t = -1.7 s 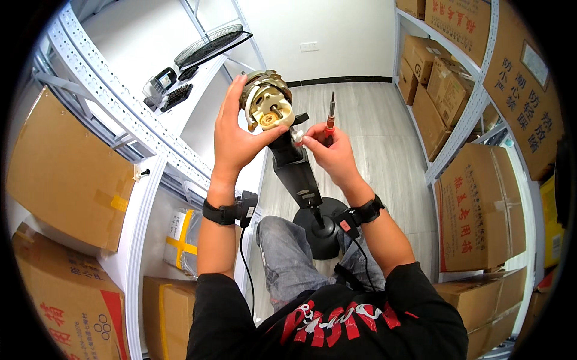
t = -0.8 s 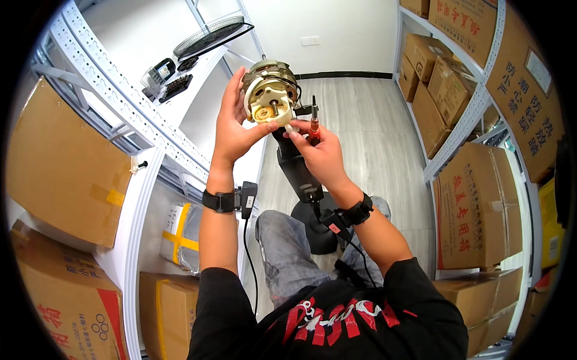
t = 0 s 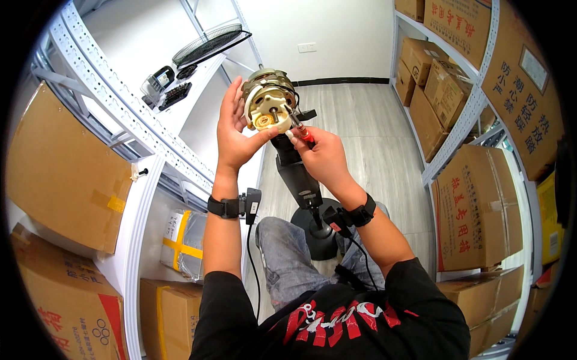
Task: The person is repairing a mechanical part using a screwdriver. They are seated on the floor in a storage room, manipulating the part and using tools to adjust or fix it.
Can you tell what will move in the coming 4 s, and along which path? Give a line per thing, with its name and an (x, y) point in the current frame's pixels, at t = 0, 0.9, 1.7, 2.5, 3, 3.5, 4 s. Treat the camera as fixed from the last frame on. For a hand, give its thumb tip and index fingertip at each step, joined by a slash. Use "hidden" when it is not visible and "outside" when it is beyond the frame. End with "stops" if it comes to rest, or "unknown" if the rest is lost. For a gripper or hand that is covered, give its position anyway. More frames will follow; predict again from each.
red-handled screwdriver: (301, 129) (305, 117) (318, 128) (325, 119) (320, 121) (326, 134) (308, 129)
left hand: (278, 130)/(239, 79) (277, 131)/(245, 82) (273, 143)/(231, 92) (279, 139)/(243, 98) (277, 138)/(243, 110) (274, 148)/(272, 146) (277, 139)/(277, 135)
right hand: (293, 139)/(293, 133) (287, 137)/(287, 135) (304, 143)/(299, 133) (297, 140)/(293, 128) (295, 143)/(290, 126) (305, 150)/(301, 138) (289, 140)/(286, 132)

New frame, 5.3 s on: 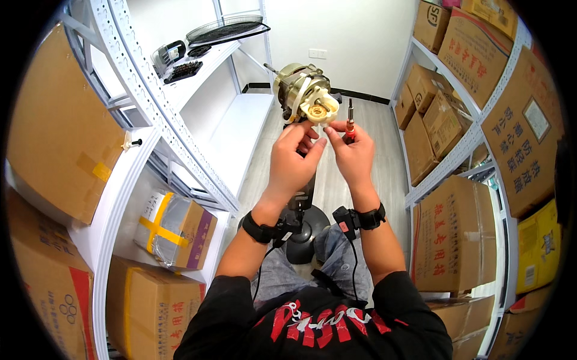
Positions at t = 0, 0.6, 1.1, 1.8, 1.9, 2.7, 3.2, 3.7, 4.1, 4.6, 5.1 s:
red-handled screwdriver: (350, 125) (328, 136) (305, 142) (299, 138) (313, 137) (312, 130) (318, 133) (316, 131) (335, 146) (376, 183) (389, 186)
metal fan motor head with cream gearbox: (305, 94) (295, 98) (286, 96) (287, 99) (292, 100) (293, 97) (298, 98) (294, 98) stops
small white plastic gear piece: (323, 128) (307, 135) hidden hidden hidden hidden hidden hidden (304, 137) stops
left hand: (321, 141)/(316, 125) (297, 132)/(295, 126) (283, 128)/(283, 123) (278, 132)/(277, 126) (289, 134)/(287, 129) (284, 130)/(281, 128) (296, 133)/(291, 128) (288, 133)/(284, 127) (271, 137)/(270, 131) (232, 163)/(225, 172) (131, 149)/(125, 141)
right hand: (328, 130)/(330, 126) (309, 141)/(315, 138) (296, 139)/(300, 136) (289, 143)/(297, 137) (298, 142)/(307, 138) (301, 140)/(303, 132) (310, 140)/(314, 128) (307, 141)/(311, 133) (323, 147)/(326, 138) (365, 191)/(366, 189) (381, 195)/(390, 197)

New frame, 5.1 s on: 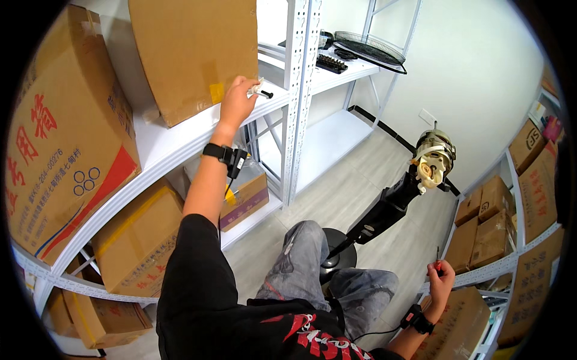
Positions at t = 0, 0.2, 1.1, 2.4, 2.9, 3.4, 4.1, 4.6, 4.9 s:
red-handled screwdriver: (438, 263) (436, 264) (430, 268) (463, 159) (452, 163) (453, 166) (456, 169) (450, 170) (448, 170)
white gearbox cover with black knob: (258, 90) (261, 92) (252, 86) (438, 155) (435, 152) (435, 156) (436, 158) (433, 161) (431, 161)
left hand: (258, 95)/(258, 85) (261, 95)/(265, 81) (259, 91)/(260, 79) (440, 127)/(439, 135) (439, 134)/(440, 139) (441, 139)/(442, 144) (445, 147)/(441, 150) (440, 147)/(440, 147) (439, 143)/(438, 144)
right hand: (429, 266)/(434, 272) (427, 268)/(431, 270) (424, 270)/(427, 271) (446, 165)/(452, 154) (440, 167)/(450, 157) (441, 170)/(451, 161) (441, 171)/(451, 163) (436, 173)/(444, 166) (436, 174)/(445, 165)

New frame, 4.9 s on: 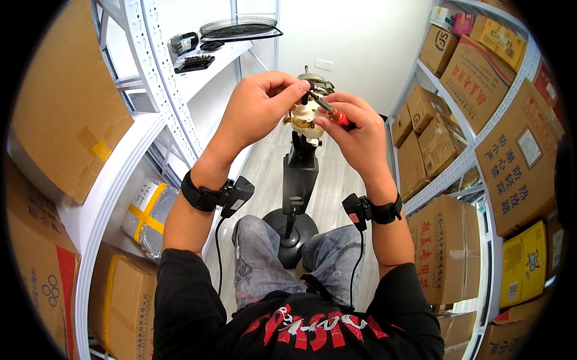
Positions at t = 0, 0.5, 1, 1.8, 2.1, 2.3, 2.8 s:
red-handled screwdriver: (330, 110) (327, 114) (323, 120) (321, 122) (326, 126) (328, 128) (338, 116)
left hand: (302, 88)/(305, 89) (300, 88)/(301, 93) (306, 93)/(306, 95) (300, 100)/(303, 93) (283, 121)/(287, 110) (288, 123)/(292, 104) (299, 122)/(306, 95)
right hand: (317, 120)/(324, 107) (317, 124)/(323, 111) (315, 127)/(322, 115) (315, 130)/(319, 117) (319, 132)/(322, 118) (320, 131)/(322, 116) (320, 126)/(327, 113)

